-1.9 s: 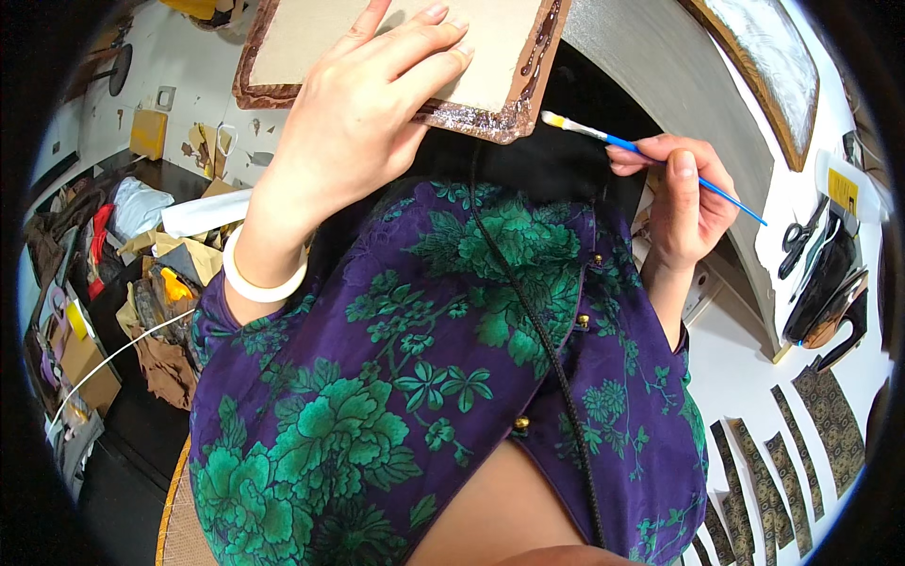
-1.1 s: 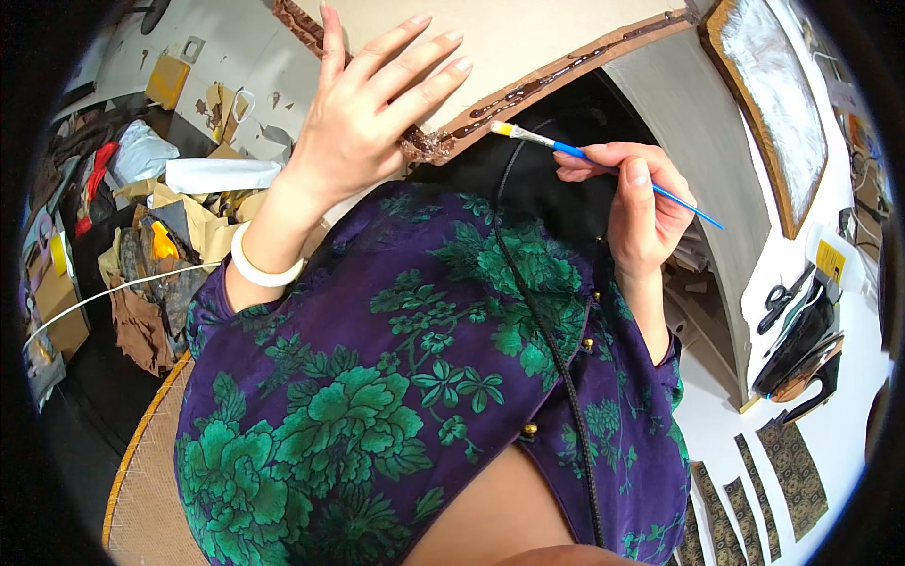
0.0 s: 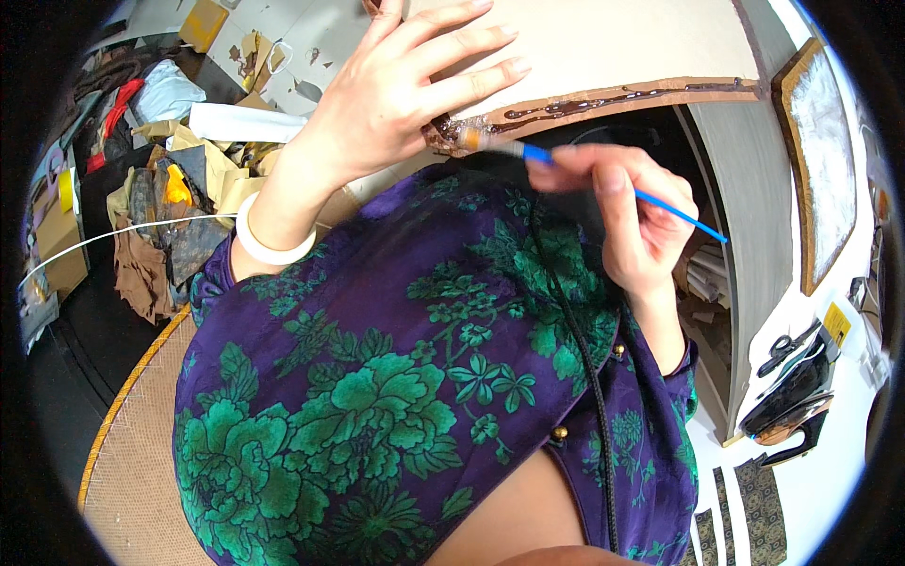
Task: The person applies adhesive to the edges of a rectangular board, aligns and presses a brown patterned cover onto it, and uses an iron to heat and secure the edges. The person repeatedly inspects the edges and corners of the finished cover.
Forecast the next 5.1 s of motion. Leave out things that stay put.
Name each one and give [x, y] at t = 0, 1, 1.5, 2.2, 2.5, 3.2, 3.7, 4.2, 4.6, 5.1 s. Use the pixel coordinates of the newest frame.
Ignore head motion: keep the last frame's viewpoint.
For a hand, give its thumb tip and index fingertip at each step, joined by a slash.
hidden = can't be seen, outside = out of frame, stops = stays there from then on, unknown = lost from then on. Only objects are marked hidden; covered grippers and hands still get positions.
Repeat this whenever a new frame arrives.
brown patterned cover with beige backing: [580, 40] [583, 39] [589, 40] [588, 35] [589, 36] [582, 36] [600, 35] [627, 25] [623, 25] [619, 34]
blue-handled glue brush: [597, 173] [632, 165] [635, 173] [670, 160] [666, 168] [696, 156] [696, 244] [710, 231] [666, 180] [659, 181]
left hand: [472, 100]/[521, 60] [457, 99]/[523, 64] [467, 103]/[517, 62] [474, 107]/[517, 61] [469, 101]/[530, 70] [478, 108]/[528, 69] [405, 97]/[482, 83] [407, 59]/[531, 22] [517, 84]/[586, 46] [518, 82]/[610, 51]
right hand: [595, 157]/[560, 159] [648, 148]/[606, 144] [652, 152]/[612, 149] [694, 148]/[653, 135] [687, 151]/[647, 141] [721, 150]/[680, 132] [730, 239]/[691, 242] [744, 239]/[709, 218] [667, 169]/[637, 149] [665, 167]/[632, 152]

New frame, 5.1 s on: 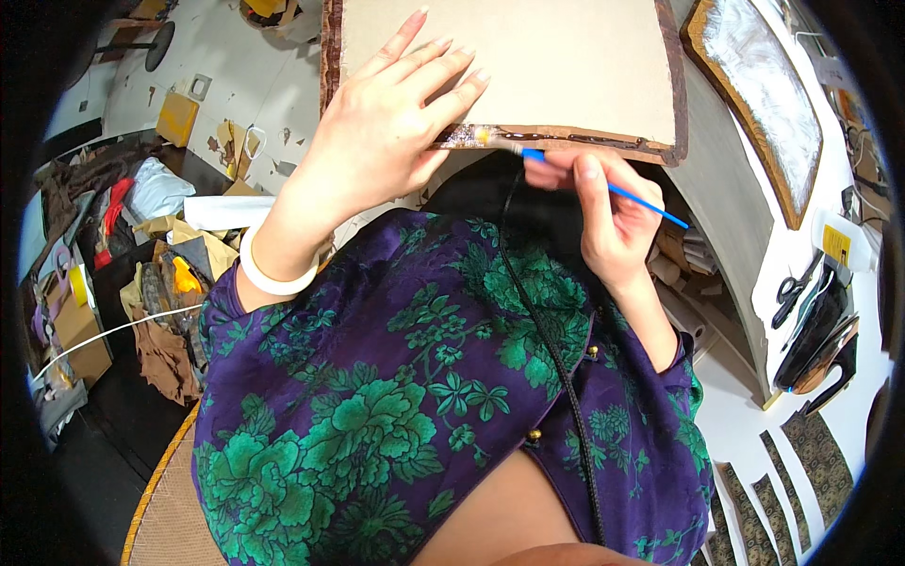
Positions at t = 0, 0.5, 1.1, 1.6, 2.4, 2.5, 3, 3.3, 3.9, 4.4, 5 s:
blue-handled glue brush: [583, 174] [600, 187] [613, 192] [640, 174] [657, 186] [649, 200] [648, 181] [640, 195] [667, 205] [681, 191] [656, 188]
left hand: [440, 128]/[503, 74] [436, 129]/[502, 78] [431, 124]/[499, 79] [430, 126]/[501, 80] [421, 127]/[490, 78] unknown
right hand: [582, 159]/[551, 156] [604, 174]/[571, 166] [622, 172]/[590, 164] [653, 170]/[617, 159] [661, 177]/[628, 165] [662, 183]/[631, 168] [645, 175]/[616, 167] [646, 184]/[615, 175] [678, 194]/[648, 181] [690, 181]/[662, 164] [656, 177]/[629, 167]

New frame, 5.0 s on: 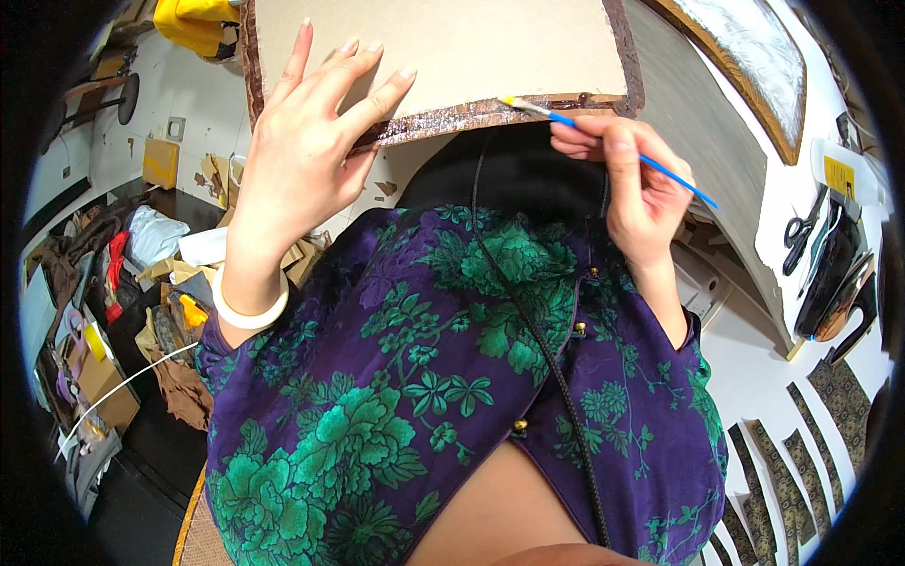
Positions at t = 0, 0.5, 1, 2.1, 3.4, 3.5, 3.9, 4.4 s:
blue-handled glue brush: [611, 143] [651, 153] [632, 160] [654, 174] [689, 176] [682, 181] [686, 184] [698, 185]
left hand: [355, 131]/[417, 74] [439, 112]/[506, 47] [441, 111]/[483, 54] [432, 113]/[483, 55] [425, 112]/[490, 55] [425, 111]/[490, 56] unknown
right hand: [608, 130]/[576, 125] [676, 144]/[631, 129] [627, 141]/[589, 140] [652, 153]/[616, 153] [696, 165]/[662, 149] [698, 168]/[664, 154] [706, 172]/[672, 158] [715, 186]/[682, 171]

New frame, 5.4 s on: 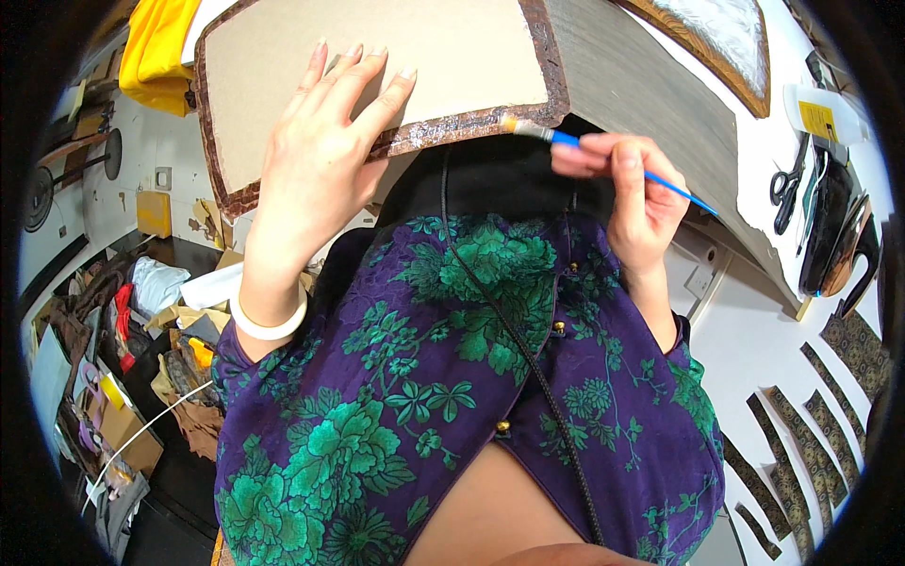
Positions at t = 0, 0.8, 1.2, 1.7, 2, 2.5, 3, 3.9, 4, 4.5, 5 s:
brown patterned cover with beige backing: [378, 71] [352, 21] outside outside outside hidden hidden outside outside outside outside
blue-handled glue brush: [614, 160] [821, 156] hidden hidden hidden hidden hidden hidden hidden hidden hidden
left hand: [375, 139]/[421, 73] [300, 129]/[305, 96] [238, 76]/[244, 41] [218, 51]/[222, 28] unknown
right hand: [620, 148]/[581, 143] [821, 156]/[821, 133] unknown

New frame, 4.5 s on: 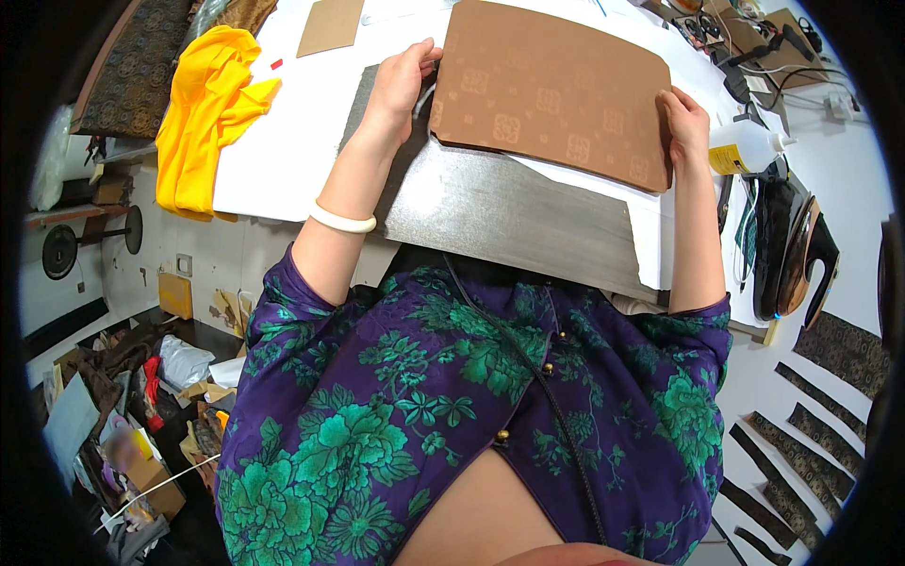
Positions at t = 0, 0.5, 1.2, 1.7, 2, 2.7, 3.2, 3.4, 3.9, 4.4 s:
brown patterned cover with beige backing: [554, 93] [558, 94] [563, 102] [561, 109] [564, 103] [545, 99] [556, 107] [567, 117] [586, 119] [583, 105]
left hand: [427, 41]/[452, 54] [450, 67]/[437, 53] [450, 149]/[427, 82] [449, 148]/[431, 83] [444, 147]/[426, 82] [435, 151]/[420, 87] [442, 155]/[435, 99] [440, 158]/[435, 100] [430, 155]/[422, 102] [452, 95]/[433, 73]
right hand: [659, 91]/[662, 86] [660, 97]/[672, 91] [630, 191]/[664, 149] [632, 190]/[664, 148] [630, 190]/[662, 148] [651, 196]/[666, 155] [669, 205]/[674, 168] [671, 204]/[674, 171] [676, 193]/[671, 170] [660, 173]/[667, 156]

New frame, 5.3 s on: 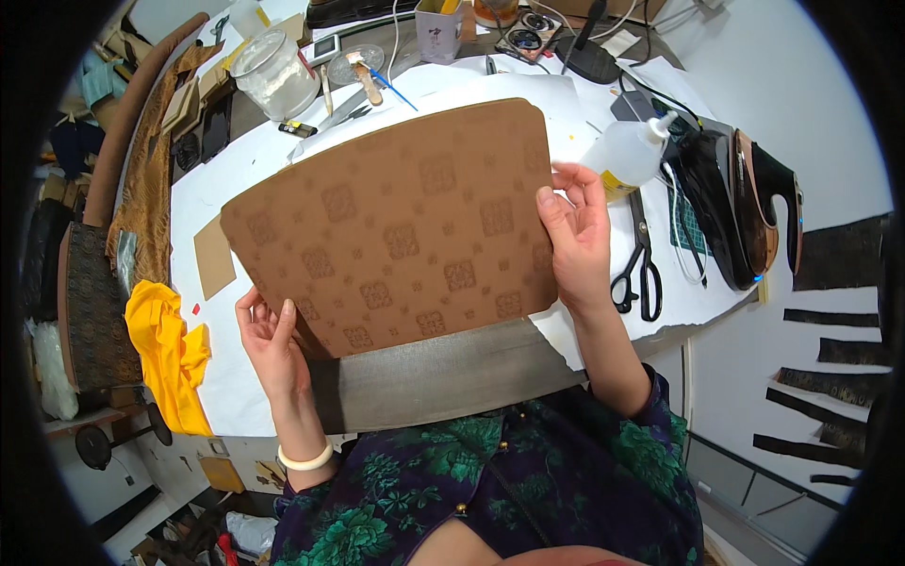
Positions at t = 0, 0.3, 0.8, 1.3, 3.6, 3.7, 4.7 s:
brown patterned cover with beige backing: [399, 233] [401, 251] [414, 274] [406, 282] [366, 159] [366, 169] [396, 262]
rectangular board coated with white adhesive: hidden [390, 145] hidden hidden [392, 287] [392, 287] hidden
left hand: [288, 303]/[262, 281] [271, 314]/[240, 286] [312, 309]/[293, 283] [319, 309]/[297, 287] [254, 228]/[270, 212] [253, 231]/[268, 215] [312, 296]/[288, 277]
right hand: [545, 193]/[551, 165] [560, 206]/[573, 156] [516, 191]/[519, 168] [358, 190]/[361, 188] outside [582, 17]/[589, 26] [524, 230]/[531, 229]

